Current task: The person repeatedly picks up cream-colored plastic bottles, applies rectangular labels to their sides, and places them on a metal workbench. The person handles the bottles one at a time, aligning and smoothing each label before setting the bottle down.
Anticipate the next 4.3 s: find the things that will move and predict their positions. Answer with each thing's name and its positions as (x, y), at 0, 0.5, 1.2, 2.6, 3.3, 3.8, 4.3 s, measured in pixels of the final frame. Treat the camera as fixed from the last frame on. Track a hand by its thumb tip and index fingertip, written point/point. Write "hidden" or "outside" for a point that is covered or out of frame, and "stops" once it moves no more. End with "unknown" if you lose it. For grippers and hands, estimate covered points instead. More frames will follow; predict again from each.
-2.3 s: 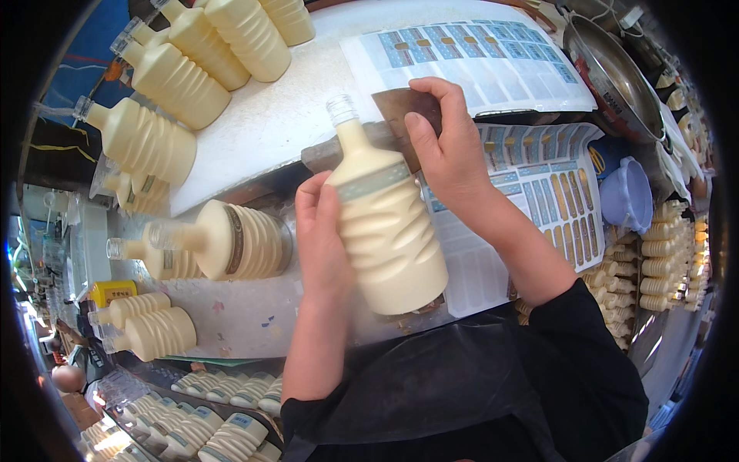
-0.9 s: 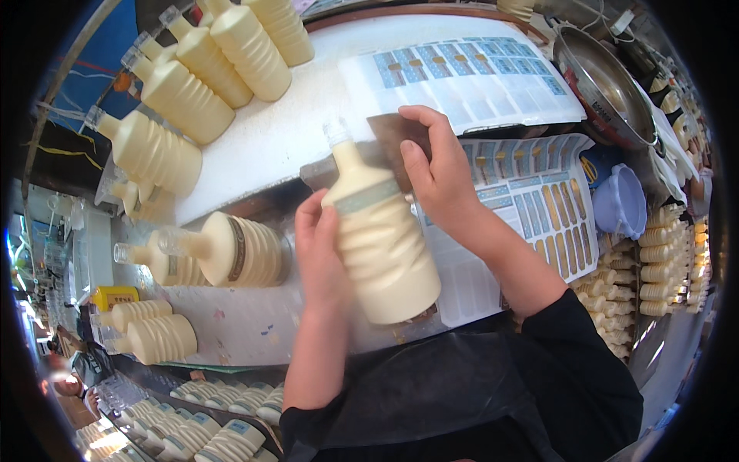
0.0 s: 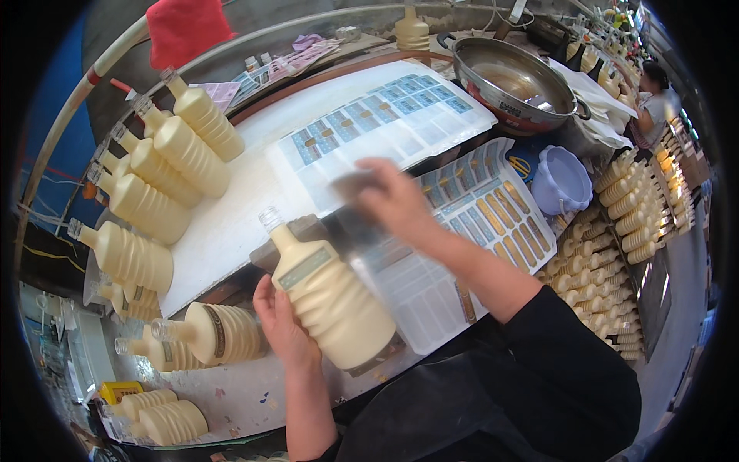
flat brown scraper card: (356, 187) (478, 166) (483, 174) (413, 348) stops
blue barcode label: (458, 104) (449, 114) (452, 131) (359, 336) stops
left hand: (281, 291)/(274, 276) (309, 329)/(282, 308) (340, 336)/(297, 314) (349, 338)/(305, 324) stops
right hand: (370, 190)/(365, 160) (466, 131)/(459, 125) (466, 140)/(457, 130) (367, 322)/(372, 282) stops

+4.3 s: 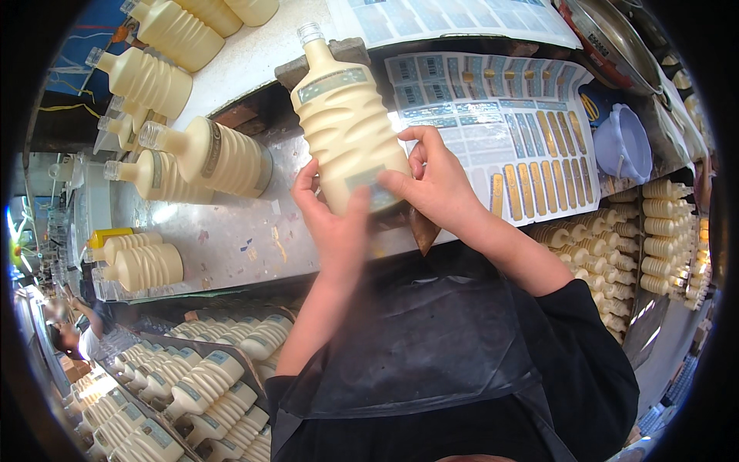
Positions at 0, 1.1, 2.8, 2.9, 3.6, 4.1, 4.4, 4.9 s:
flat brown scraper card: (424, 230) hidden hidden hidden (398, 146) (371, 198) (406, 191) hidden
left hand: (364, 187)/(314, 161) (313, 185)/(317, 159) (319, 184)/(318, 166) (317, 185)/(318, 167) (368, 199)/(315, 166) (365, 202)/(317, 174) (359, 200)/(312, 171) (364, 199)/(342, 166)
right hand: (381, 177)/(403, 140) (388, 243)/(378, 238) (372, 247)/(365, 239) (373, 241)/(366, 231) (400, 147)/(402, 120) (394, 210)/(386, 206) (420, 167)/(403, 163) (493, 224)/(494, 210)

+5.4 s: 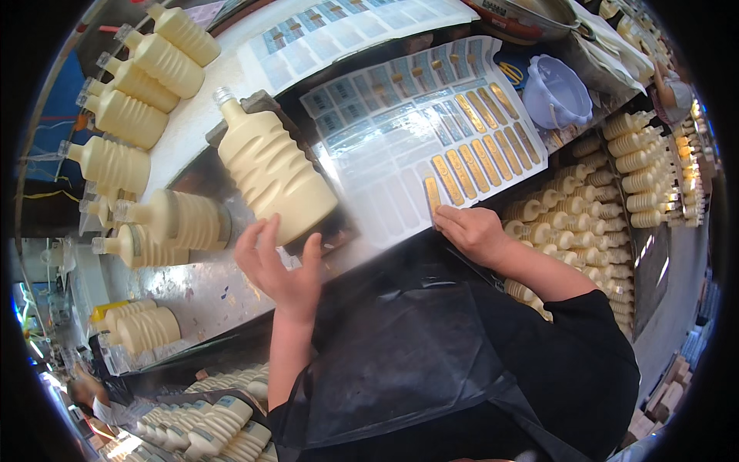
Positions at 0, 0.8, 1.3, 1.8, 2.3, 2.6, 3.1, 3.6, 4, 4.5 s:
cream ribbed bottle: (275, 173) (260, 163) stops
flat brown scraper card: hidden (373, 220) (321, 159) (314, 166) (313, 167) (332, 142) (322, 165) (323, 153) (322, 160) (302, 107)
gold strip label: (433, 198) (290, 178) (248, 136) (248, 141) (247, 141) (254, 143) stops
left hand: (311, 233)/(280, 216) (283, 184)/(280, 181) (238, 154)/(238, 166) (234, 162)/(233, 165) (233, 163)/(234, 167) (224, 158)/(219, 155) (240, 146)/(235, 144) (240, 150)/(235, 145) (241, 149)/(235, 144) (234, 153)/(237, 145)
right hand: (445, 229)/(440, 216) (315, 191)/(307, 180) (275, 123)/(284, 129) (271, 127)/(284, 131) (270, 129)/(284, 132) (291, 109)/(290, 109) (273, 127)/(275, 126) (274, 116)/(274, 120) (279, 118)/(275, 124) (308, 104)/(307, 89)

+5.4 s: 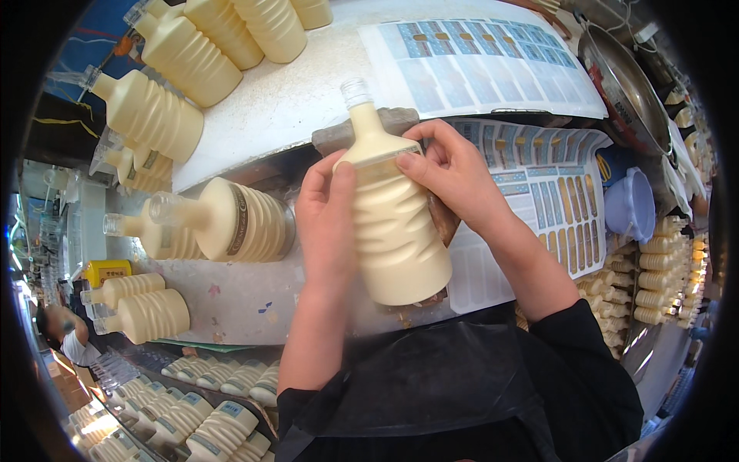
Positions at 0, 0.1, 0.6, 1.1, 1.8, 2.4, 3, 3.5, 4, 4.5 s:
flat brown scraper card: (443, 219) (443, 219) (451, 209) (452, 215) (453, 215) (447, 136) (349, 188) (401, 120) (351, 118) (416, 115)
left hand: (340, 162)/(349, 153) (340, 164)/(348, 154) (312, 171)/(346, 152) (344, 168)/(353, 155) (332, 168)/(350, 155) (348, 169)/(349, 155) (323, 176)/(350, 159) (348, 174)/(352, 162) (331, 171)/(350, 158) (343, 171)/(353, 161)
right hand: (400, 160)/(408, 145) (401, 160)/(409, 144) (408, 154)/(408, 145) (410, 157)/(412, 144) (410, 158)/(413, 144) (453, 147)/(450, 130) (374, 236)/(349, 217) (412, 115)/(404, 78) (358, 122)/(356, 98) (426, 121)/(420, 89)

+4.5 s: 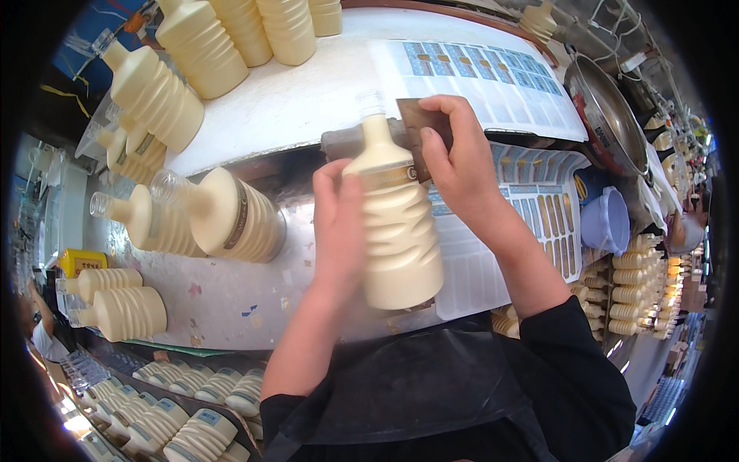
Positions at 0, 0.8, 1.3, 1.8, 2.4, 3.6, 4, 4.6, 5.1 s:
cream ribbed bottle: (393, 222) (387, 221) (390, 219) (390, 222) (417, 277) (390, 220) (383, 205) (386, 220) (387, 218)
flat brown scraper card: (421, 127) (421, 112) (422, 125) (394, 129) hidden (423, 123) (451, 123) (479, 125) (490, 157)
left hand: (348, 173)/(354, 166) (346, 181)/(324, 161) (401, 233)/(335, 171) (402, 234)/(358, 195) (417, 228)/(371, 191) (406, 238)/(332, 175) (396, 232)/(342, 179) (393, 252)/(340, 198) (397, 249)/(340, 196)
right hand: (430, 133)/(428, 104) (429, 122)/(430, 91) (429, 134)/(431, 108) (408, 127)/(405, 101) (347, 145)/(340, 122) (430, 131)/(434, 106) (374, 222)/(364, 208) (476, 80)/(463, 66) (484, 107)/(474, 95)

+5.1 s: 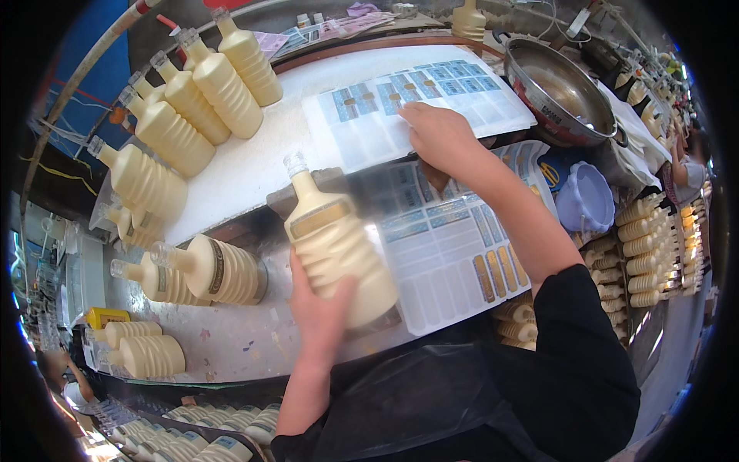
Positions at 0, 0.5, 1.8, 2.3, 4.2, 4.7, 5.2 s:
flat brown scraper card: (435, 174) (513, 119) (452, 170) (456, 185) (422, 321) stops
blue label with gold emblem: (391, 99) (402, 120) (403, 117) (420, 132) (358, 291) stops
left hand: (349, 279)/(298, 242) (346, 283)/(298, 246) (349, 281)/(300, 245) (331, 293)/(291, 260) (335, 300)/(306, 271) (336, 300)/(307, 271) (328, 300)/(306, 269)
right hand: (417, 130)/(407, 121) (491, 78)/(490, 81) (415, 133)/(419, 119) (436, 154)/(431, 148) (375, 287)/(374, 263) (378, 290)/(374, 264) (379, 284)/(373, 260)

